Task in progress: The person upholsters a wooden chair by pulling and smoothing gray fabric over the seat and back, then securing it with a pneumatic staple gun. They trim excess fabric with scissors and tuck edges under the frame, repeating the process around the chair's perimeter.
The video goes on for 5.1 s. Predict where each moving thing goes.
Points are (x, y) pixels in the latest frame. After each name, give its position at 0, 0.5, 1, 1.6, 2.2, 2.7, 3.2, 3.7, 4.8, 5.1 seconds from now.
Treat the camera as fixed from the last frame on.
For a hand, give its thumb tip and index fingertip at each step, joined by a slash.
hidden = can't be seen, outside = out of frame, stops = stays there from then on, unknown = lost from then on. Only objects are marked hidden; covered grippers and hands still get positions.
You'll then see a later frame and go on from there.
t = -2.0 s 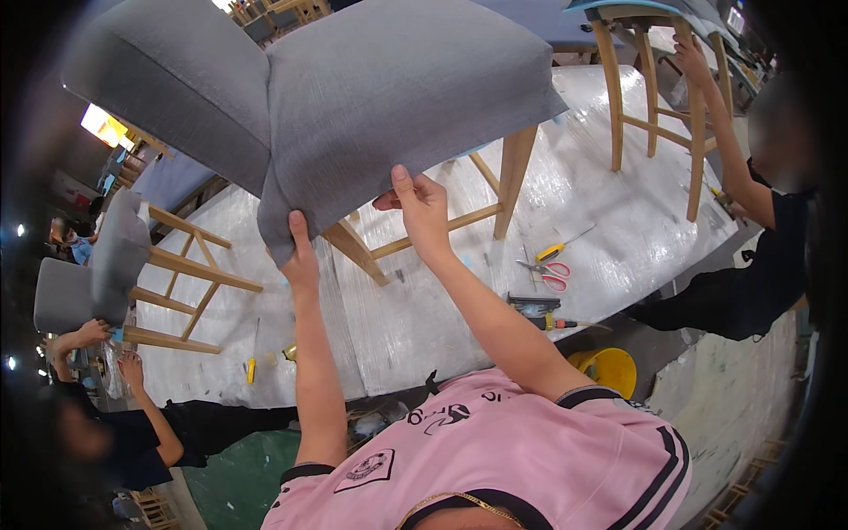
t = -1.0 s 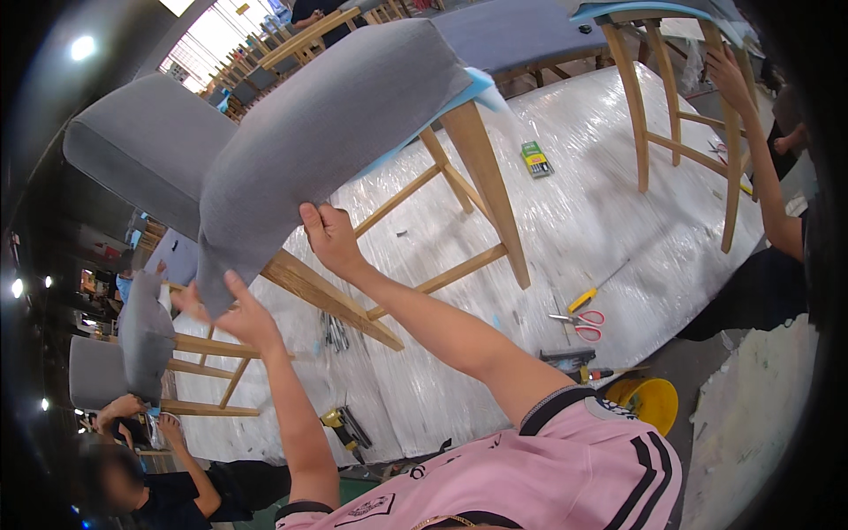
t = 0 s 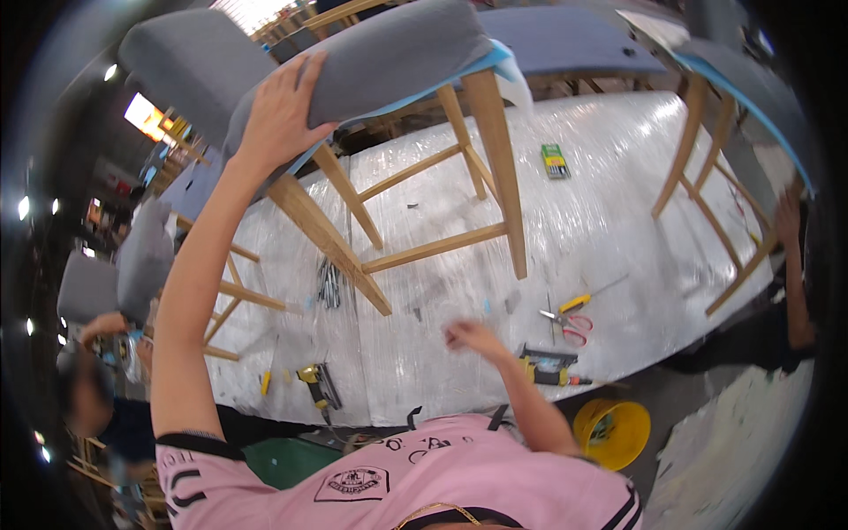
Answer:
wooden chair with gray upholstery: (351, 93) (342, 97) (354, 97) (355, 112) (343, 117) (351, 118) (367, 160) (355, 155) (327, 372) (347, 347)
yellow pneumatic staple gun with orange collar: (547, 368) (541, 369) (539, 341) (408, 223) (363, 228) (394, 232) (529, 366) (526, 374) hidden hidden
left hand: (329, 118)/(323, 52) (331, 114)/(325, 50) (327, 117)/(325, 54) (337, 132)/(337, 64) (332, 145)/(338, 75) (345, 153)/(347, 80) (381, 211)/(382, 157) (165, 117)/(65, 174) (247, 526)/(215, 524) (235, 511)/(201, 509)
right hand: (449, 328)/(445, 334) (536, 363)/(528, 383) (537, 336)/(529, 343) (396, 224)/(395, 207) (353, 231)/(360, 210) (383, 224)/(385, 209) (520, 366)/(525, 352) (514, 381)/(509, 394) (455, 432)/(378, 310) (519, 490)/(460, 407)

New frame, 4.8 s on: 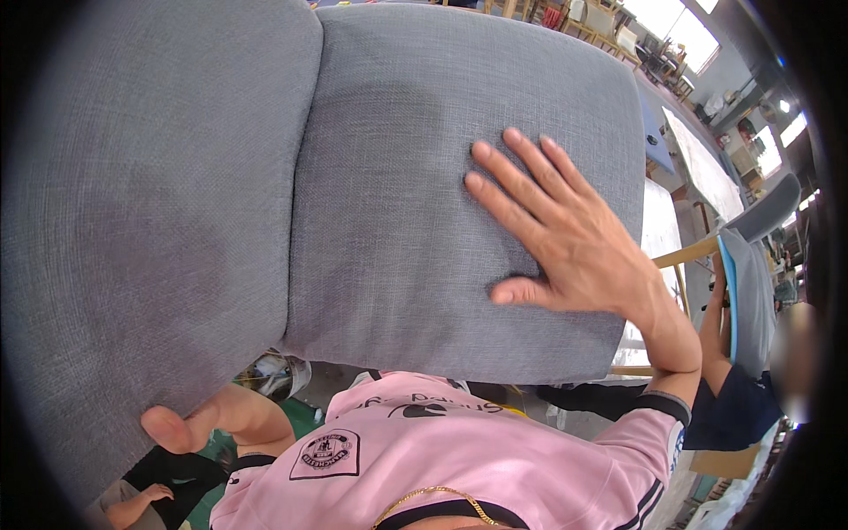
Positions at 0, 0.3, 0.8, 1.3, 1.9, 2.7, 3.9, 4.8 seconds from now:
wooden chair with gray upholstery: (411, 212) (429, 202) (447, 160) (470, 103) (461, 93) (481, 112) (483, 127) (491, 127)
left hand: (176, 392)/(128, 384) (172, 366)/(120, 357) (134, 136)/(63, 144) (459, 112)/(462, 85) (404, 69)/(415, 44) (491, 191)/(492, 214) (524, 203)/(474, 166) (512, 203)/(492, 176)
right hand: (491, 308)/(475, 184) (503, 394)/(488, 295) (607, 243)/(591, 219) (582, 210)/(575, 181) (545, 180)/(543, 166) (536, 195)/(517, 223) (518, 217)/(504, 246) (413, 113)/(435, 55)

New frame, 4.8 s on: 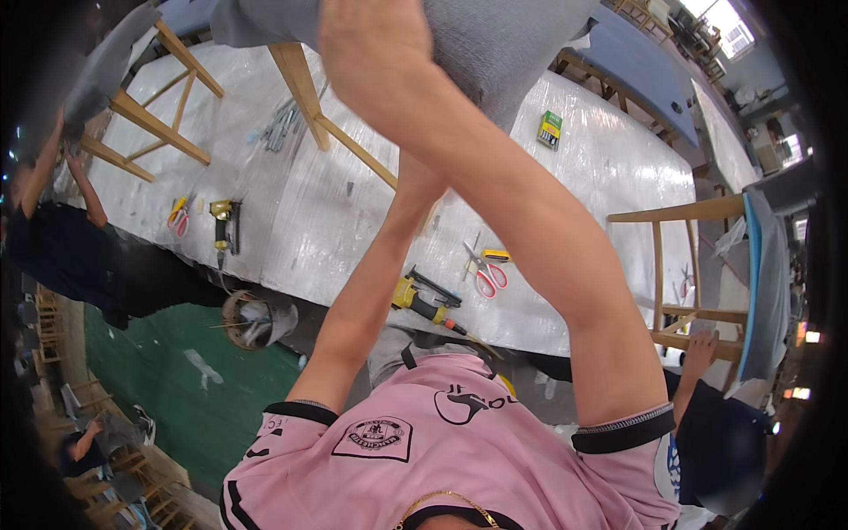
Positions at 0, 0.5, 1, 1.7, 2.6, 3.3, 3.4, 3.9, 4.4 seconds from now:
wooden chair with gray upholstery: (450, 46) (401, 38) (406, 33) (407, 26) (396, 23) (422, 19) (439, 32) (446, 48) (435, 42)
small piece of white padding: hidden hidden (464, 183) (464, 178) (438, 294) (523, 180) (552, 192) (522, 250) (543, 182)
left hand: (471, 136)/(451, 104) (434, 131)/(430, 116) (447, 130)/(425, 78) (484, 154)/(463, 125) (407, 179)/(411, 143) (253, 8)/outside (249, 29)/(268, 19) (532, 164)/(561, 163) (586, 145)/(568, 115)
right hand: (326, 31)/outside (391, 145)/(388, 43) (504, 128)/(519, 105) (448, 164)/(453, 167) (438, 288)/(440, 282) (489, 157)/(534, 161) (516, 170)/(559, 175) (518, 241)/(530, 234) (542, 175)/(552, 163)

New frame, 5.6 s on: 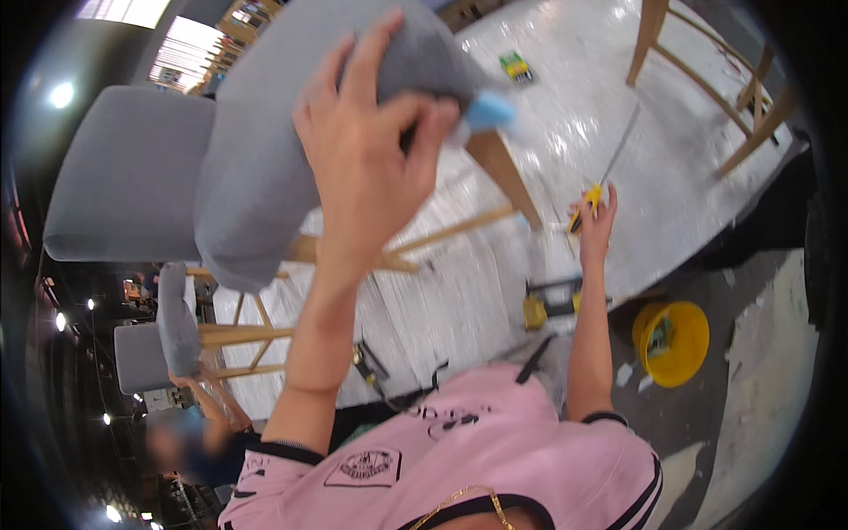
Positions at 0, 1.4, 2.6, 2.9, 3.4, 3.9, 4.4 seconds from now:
wooden chair with gray upholstery: (285, 139) (277, 155) (271, 124) (267, 127) (271, 115) (277, 117) (316, 125)
long yellow-handled screwdriver: (594, 196) hidden (448, 203) (407, 232) (391, 228) (466, 268) (625, 213)
left hand: (448, 111)/(428, 114) (467, 118)/(445, 96) (476, 69)/(458, 49) (483, 74)/(462, 54) (475, 73)/(461, 56) (481, 69)/(474, 43) (518, 192)/(538, 178)
right hand: (592, 197)/(600, 186) (440, 165)/(426, 192) (451, 176)/(435, 213) (423, 187)/(402, 220) (414, 182)/(390, 217) (465, 265)/(459, 288) (623, 218)/(625, 205)

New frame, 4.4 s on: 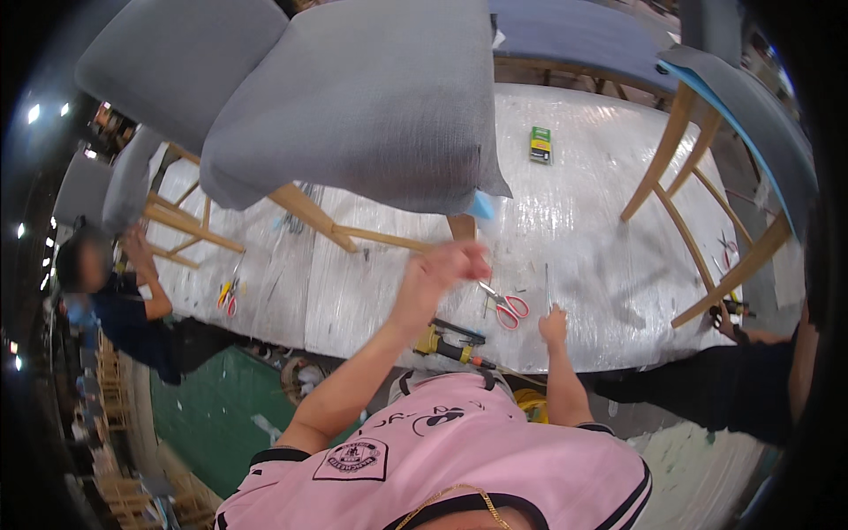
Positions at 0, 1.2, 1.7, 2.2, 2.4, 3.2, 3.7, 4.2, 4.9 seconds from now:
wooden chair with gray upholstery: (358, 119) (363, 139) (358, 126) (383, 132) (381, 105) (385, 116) (370, 125) (371, 134) (380, 148)
long yellow-handled screwdriver: (550, 307) (574, 311) stops
left hand: (463, 258)/(485, 254) (446, 224)/(443, 225) (491, 172)/(458, 148) (490, 183)/(455, 152) (481, 184)/(443, 150) (478, 172)/(431, 135) (479, 180)/(441, 147) (478, 185)/(456, 159) (452, 194)/(458, 199)
right hand: (545, 311)/(553, 302) (485, 196)/(477, 233) (505, 150)/(513, 143) (312, 152)/(322, 86) (247, 199)/(243, 129) (327, 201)/(319, 145) (270, 159)/(253, 108) (504, 174)/(498, 206) (496, 179)/(483, 222)

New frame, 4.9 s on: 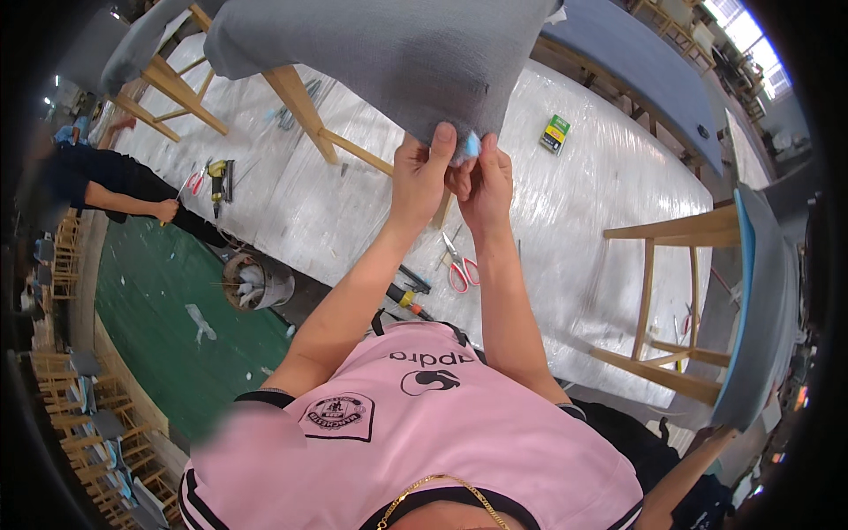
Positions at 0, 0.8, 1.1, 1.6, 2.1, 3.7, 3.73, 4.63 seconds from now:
wooden chair with gray upholstery: (391, 60) (390, 46) (378, 56) (384, 56) (390, 78) (380, 59) (377, 59) (372, 55)
red-handled scissors: (458, 266) (458, 266) (458, 266) (458, 266) (460, 269) (439, 296) stops
left hand: (447, 131)/(451, 140) (436, 137)/(441, 153) (460, 129)/(454, 127) (459, 128)/(444, 110) (443, 118)/(433, 108) (468, 133)/(466, 124) (468, 133)/(467, 124) (473, 124)/(478, 125)
right hand: (498, 137)/(468, 173) (487, 148)/(459, 181) (484, 141)/(456, 173) (477, 136)/(451, 167) (479, 264)/(477, 270) (500, 147)/(514, 132) (500, 147)/(513, 132) (487, 139)/(502, 140)

